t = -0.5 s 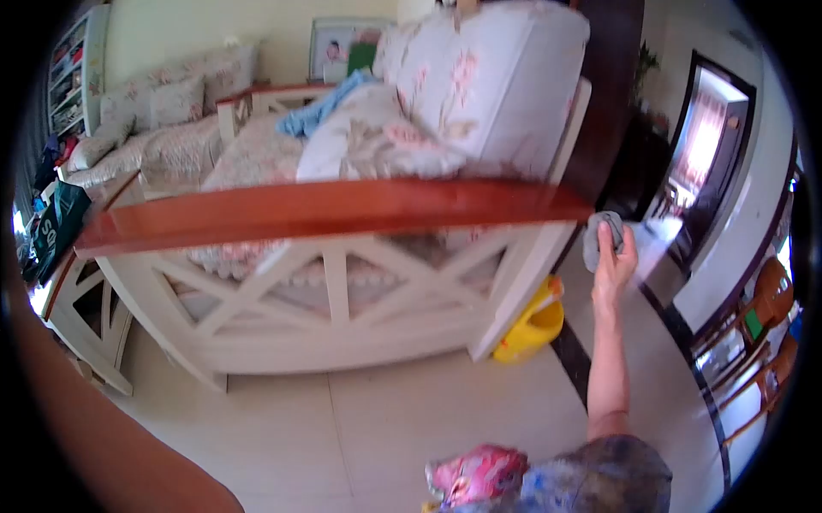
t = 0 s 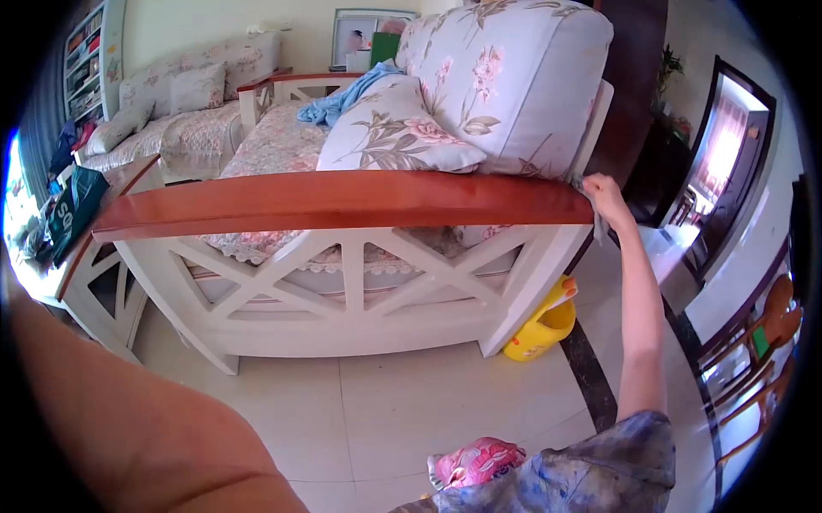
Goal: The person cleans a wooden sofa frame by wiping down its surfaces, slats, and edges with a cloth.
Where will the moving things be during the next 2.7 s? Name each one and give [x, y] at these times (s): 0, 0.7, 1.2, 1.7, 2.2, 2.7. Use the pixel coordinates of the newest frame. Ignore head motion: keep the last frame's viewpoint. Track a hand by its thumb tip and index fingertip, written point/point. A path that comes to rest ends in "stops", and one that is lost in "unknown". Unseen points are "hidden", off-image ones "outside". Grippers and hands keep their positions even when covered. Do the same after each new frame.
gray cleaning cloth: [592, 203] [430, 207] [195, 223] [127, 213] [107, 223] [96, 228]
left hand: [98, 229]/[87, 170] [258, 438]/[245, 419] outside/[256, 510] [271, 512]/[279, 501] [260, 474]/[277, 476] [321, 505]/outside
right hand: [586, 184]/[586, 189] [398, 186]/[422, 188] [125, 225]/[183, 212] [100, 238]/[105, 229] [97, 235]/[95, 240] [99, 236]/[93, 244]

